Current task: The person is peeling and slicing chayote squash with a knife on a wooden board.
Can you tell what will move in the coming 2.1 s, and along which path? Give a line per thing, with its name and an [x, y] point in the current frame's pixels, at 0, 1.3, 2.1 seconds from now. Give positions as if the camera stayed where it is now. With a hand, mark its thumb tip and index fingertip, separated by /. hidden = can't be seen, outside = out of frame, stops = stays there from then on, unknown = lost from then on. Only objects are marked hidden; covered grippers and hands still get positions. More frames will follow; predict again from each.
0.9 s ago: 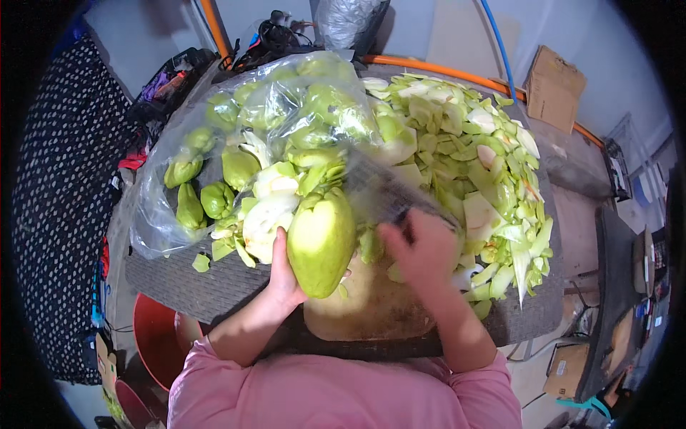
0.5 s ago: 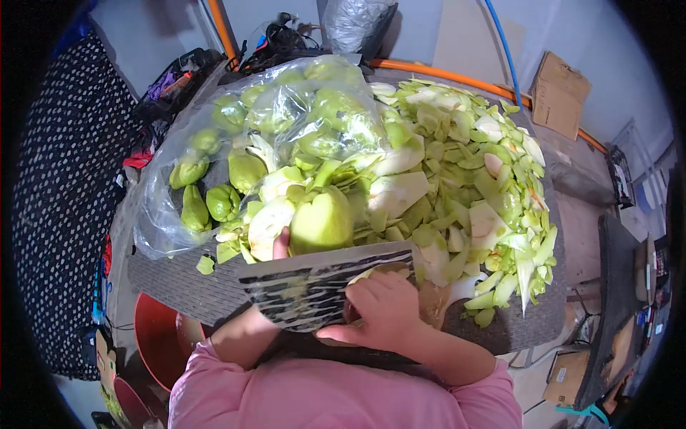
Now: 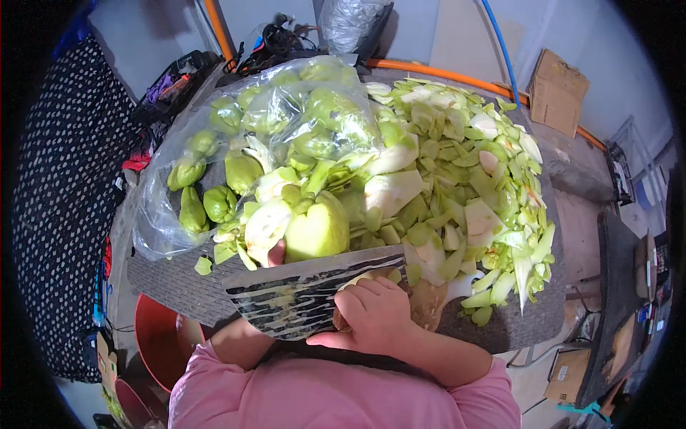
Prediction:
large green chayote: [316, 233] [315, 258] [322, 270]
wide dark-bladed cleaver: [305, 293] [409, 185] [408, 180]
left hand: [261, 236]/[315, 224] [262, 256]/[317, 221] [277, 275]/[320, 230]
right hand: [312, 341]/[349, 316] [390, 219]/[424, 228] [395, 218]/[425, 229]

